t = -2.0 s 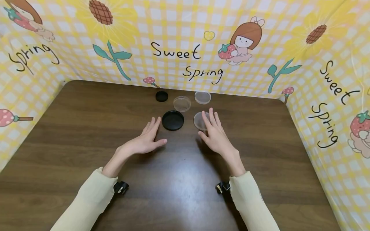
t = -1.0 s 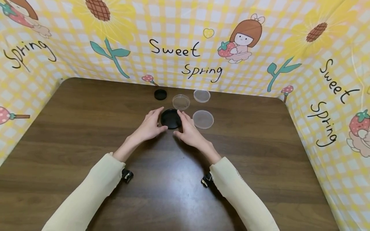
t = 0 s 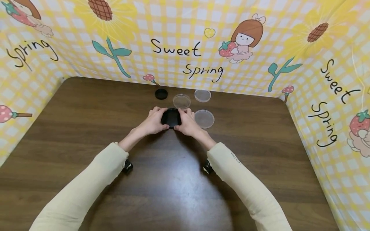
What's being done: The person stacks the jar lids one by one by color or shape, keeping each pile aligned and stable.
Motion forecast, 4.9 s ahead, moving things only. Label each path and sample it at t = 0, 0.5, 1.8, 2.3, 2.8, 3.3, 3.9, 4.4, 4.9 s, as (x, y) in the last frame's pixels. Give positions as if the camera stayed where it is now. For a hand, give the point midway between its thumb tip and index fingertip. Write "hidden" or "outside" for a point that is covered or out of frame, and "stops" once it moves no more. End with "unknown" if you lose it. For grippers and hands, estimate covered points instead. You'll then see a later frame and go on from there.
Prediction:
large black lid: (171, 118) (171, 119) (170, 134) (170, 137) stops
left hand: (162, 117) (161, 119) (160, 133) (159, 136) (158, 136) (154, 128) (150, 110) (149, 98) (150, 94)
right hand: (170, 117) (170, 118) (171, 133) (171, 136) (171, 137) (169, 131) (167, 117) (160, 98) (159, 94)

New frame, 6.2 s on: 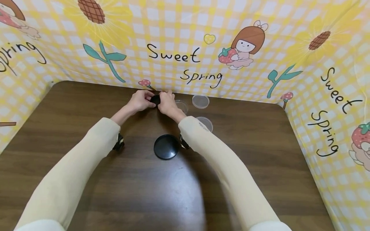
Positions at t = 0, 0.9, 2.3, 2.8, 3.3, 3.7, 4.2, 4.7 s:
small black lid: (156, 99) (155, 111) (167, 143) stops
left hand: (149, 101) (146, 112) (159, 143) (158, 144) (158, 144) (157, 142) (158, 141) (160, 136)
right hand: (154, 101) (151, 110) (164, 142) (163, 143) (163, 143) (162, 142) (161, 140) (169, 134)

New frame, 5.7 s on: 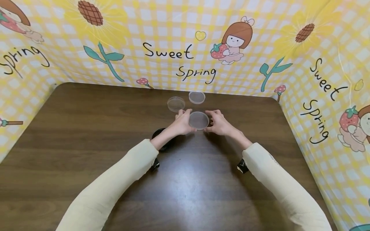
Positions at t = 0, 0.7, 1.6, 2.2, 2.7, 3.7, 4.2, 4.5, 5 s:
large translucent lid: (199, 120) (201, 121) (202, 130) (203, 141) stops
left hand: (188, 120) (191, 121) (192, 129) (193, 139) stops
right hand: (199, 120) (197, 121) (201, 130) (202, 140) (201, 141) (202, 140) (201, 141) (202, 140) (200, 136)

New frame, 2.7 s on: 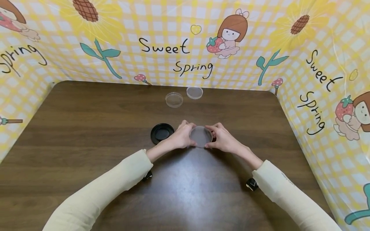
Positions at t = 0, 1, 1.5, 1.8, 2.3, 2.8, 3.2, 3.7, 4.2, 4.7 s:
left hand: (191, 135) (191, 135) (190, 135) (190, 135) (191, 134) (181, 120) (163, 106) (162, 99) stops
right hand: (199, 136) (200, 135) (199, 135) (200, 135) (198, 131) (191, 117) (185, 109) (177, 100) (172, 100) (171, 99)

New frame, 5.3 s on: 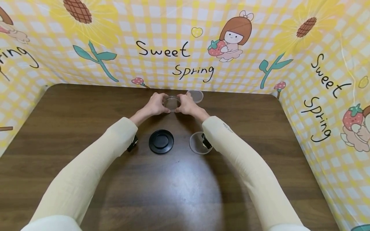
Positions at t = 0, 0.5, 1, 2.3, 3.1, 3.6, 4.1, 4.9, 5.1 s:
medium clear lid: (171, 103) (172, 105) (173, 107) (180, 115) (188, 126) (199, 134) (202, 140) stops
left hand: (164, 103) (163, 105) (164, 106) (171, 115) (179, 125) (188, 132) (192, 137) stops
right hand: (170, 103) (170, 104) (171, 106) (178, 115) (187, 125) (197, 132) (201, 137) (200, 139) (199, 140)

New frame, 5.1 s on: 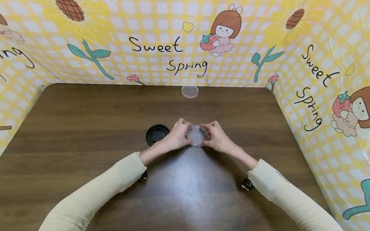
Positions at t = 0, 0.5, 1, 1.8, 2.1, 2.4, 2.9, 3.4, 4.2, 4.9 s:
left hand: (187, 134) (187, 134) (187, 134) (187, 134) (185, 130) (181, 121) (176, 108) (175, 99) (182, 92) (182, 95)
right hand: (195, 134) (195, 134) (194, 134) (195, 133) (196, 130) (197, 126) (193, 116) (189, 104) (188, 92) (186, 94)

